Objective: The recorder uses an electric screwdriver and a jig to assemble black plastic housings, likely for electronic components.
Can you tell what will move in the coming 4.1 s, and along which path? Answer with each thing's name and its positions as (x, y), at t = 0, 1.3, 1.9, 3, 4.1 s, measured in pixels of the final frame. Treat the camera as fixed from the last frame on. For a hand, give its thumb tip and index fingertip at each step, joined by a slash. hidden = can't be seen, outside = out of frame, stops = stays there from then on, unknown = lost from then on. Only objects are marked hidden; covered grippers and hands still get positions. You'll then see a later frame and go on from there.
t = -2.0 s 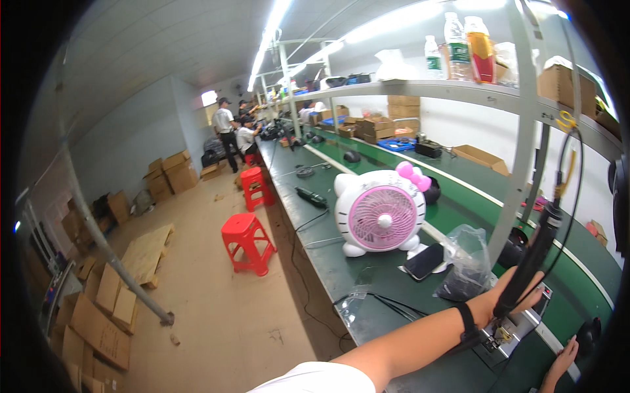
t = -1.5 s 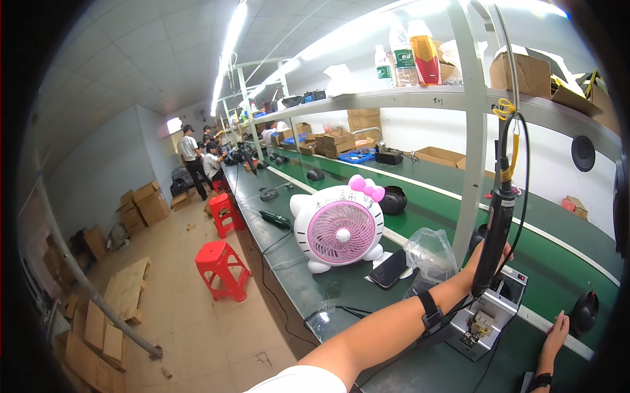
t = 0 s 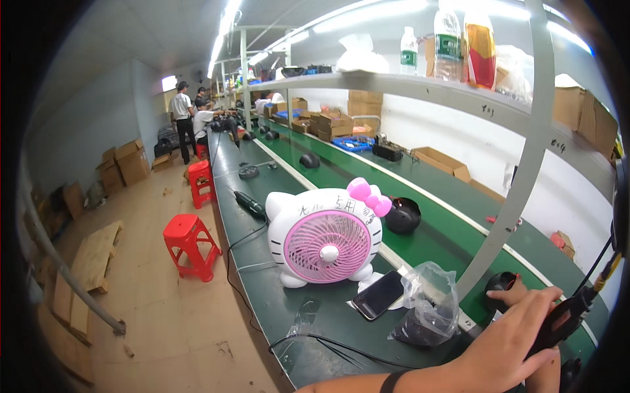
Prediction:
black and orange electric screwdriver: (559, 322) (558, 303) (554, 359) (553, 344) (560, 341)
round black plastic housing: (502, 290) outside outside outside outside
left hand: (552, 356)/(560, 295) (547, 359)/(549, 309) (554, 380)/(556, 354) (559, 331)/(556, 339) (562, 348)/(560, 343)
right hand: (495, 293)/(520, 271) outside outside outside outside

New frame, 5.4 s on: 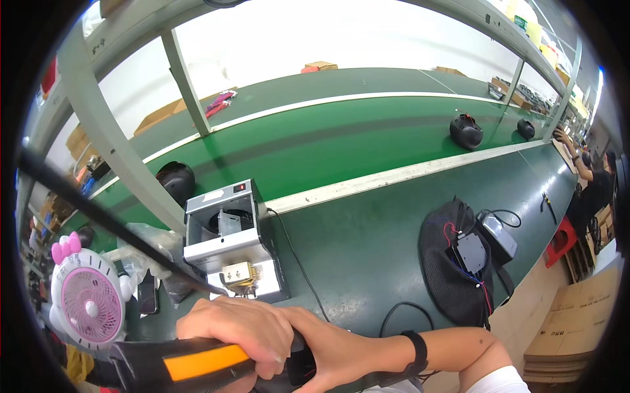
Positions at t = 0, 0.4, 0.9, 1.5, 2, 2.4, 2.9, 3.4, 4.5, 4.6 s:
black and orange electric screwdriver: (187, 365) (100, 291) (83, 317) (147, 322) (78, 331) (138, 286) (78, 313) hidden (109, 343) (137, 334)
round black plastic housing: (293, 364) (281, 362) (265, 381) (252, 367) (253, 386) (249, 391) outside outside stops
left hand: outside/(262, 353) (72, 334)/(122, 246) unknown
right hand: outside/(268, 315) (301, 385)/(281, 301) outside/(263, 355) (261, 389)/(265, 336) outside/(259, 344) outside/(262, 344) outside/(262, 342) (222, 383)/(213, 373) outside/(235, 359) outside/(237, 354)

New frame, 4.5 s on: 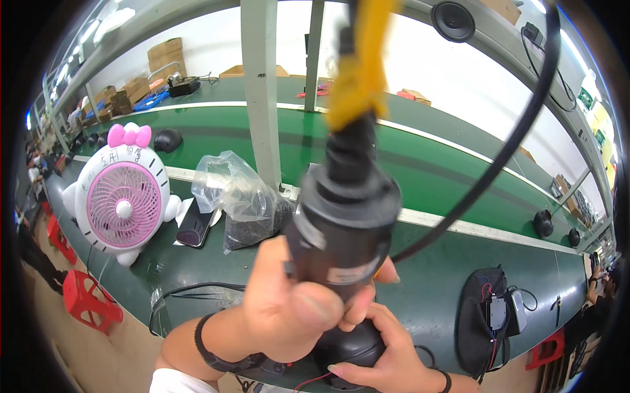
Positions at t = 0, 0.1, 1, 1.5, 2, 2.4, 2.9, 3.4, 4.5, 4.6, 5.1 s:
black and orange electric screwdriver: (340, 241) (371, 243) (339, 104) (289, 71) (323, 114) (364, 162) (323, 146) (466, 205) (389, 162) (379, 160) (350, 189)
round black plastic housing: (349, 349) (357, 343) (454, 249) (499, 188) stops
round black plastic housing: (349, 141) (349, 141) (349, 141) (349, 141) (387, 127) (399, 317) (364, 337) (352, 330) (368, 332) (367, 333) (360, 342)
left hand: (312, 302)/(384, 264) (369, 292)/(391, 264) (348, 64)/(350, 89) (317, 58)/(326, 72) (305, 114)/(364, 137) (358, 141)/(385, 185) (189, 83)/(370, 146) (444, 212)/(481, 221) (371, 137)/(392, 157) (364, 132)/(387, 164) (237, 161)/(386, 198)
right hand: (337, 369)/(355, 310) (339, 362)/(359, 306) (461, 227)/(449, 223) (455, 127)/(470, 118) (381, 146)/(412, 140) (405, 358)/(410, 277) (375, 363)/(384, 312) (369, 361)/(373, 281) (393, 338)/(399, 284) (389, 341)/(391, 290) (377, 373)/(381, 295)

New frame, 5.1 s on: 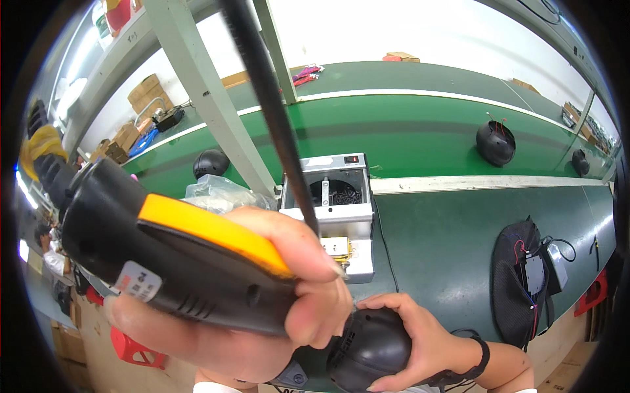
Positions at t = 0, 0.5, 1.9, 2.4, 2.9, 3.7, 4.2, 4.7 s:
black and orange electric screwdriver: (197, 265) (248, 265) (240, 228) (327, 298) outside (248, 231) (279, 276) (274, 370)
round black plastic housing: (369, 351) (377, 350) (404, 388) outside hidden outside outside hidden
left hand: (95, 285)/(275, 245) (147, 295)/(351, 261) (126, 262)/(318, 224) outside/(410, 289) outside/(403, 358) (101, 288)/(316, 262) (190, 341)/(349, 287) outside/(361, 365)
right hand: (375, 390)/(373, 306) (377, 392)/(377, 302) outside/(385, 309) outside/(379, 309) outside/(355, 338) outside/(355, 321) outside/(377, 324) outside/(370, 341)

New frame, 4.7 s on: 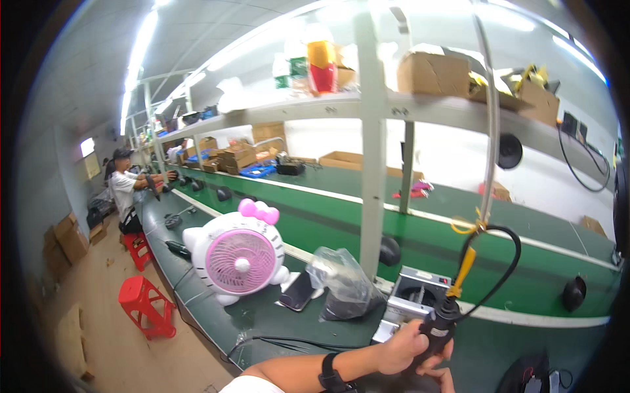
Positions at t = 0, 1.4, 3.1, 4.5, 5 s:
black and orange electric screwdriver: (435, 332) (377, 277) stops
round black plastic housing: (418, 383) (541, 304) stops
round black plastic housing: (388, 251) (388, 251) (471, 363) (177, 286) (177, 286)
left hand: (422, 339)/(447, 353) (390, 345)/(387, 339) outside/(445, 376) (172, 302)/(185, 306) outside/(353, 388)
right hand: outside/(428, 372) (500, 297)/(504, 298) (488, 346)/(457, 349) (452, 367)/(435, 370) (443, 380)/(425, 379)

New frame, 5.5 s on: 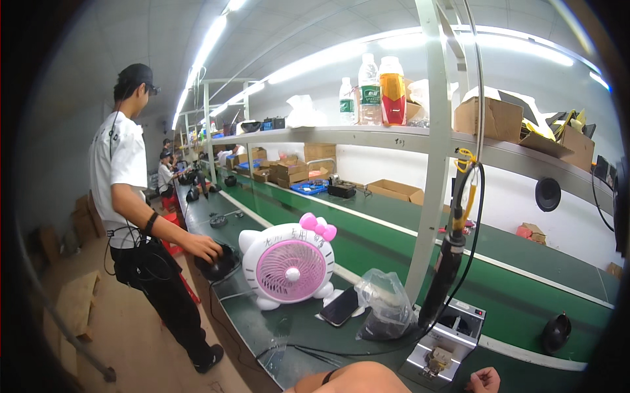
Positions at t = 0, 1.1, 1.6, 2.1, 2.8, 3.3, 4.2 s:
right hand: (472, 375)/(473, 376) (471, 373)/(472, 375) (471, 372)/(472, 373) (486, 374)/(489, 379) outside/(447, 386) outside (486, 371)/(482, 365)

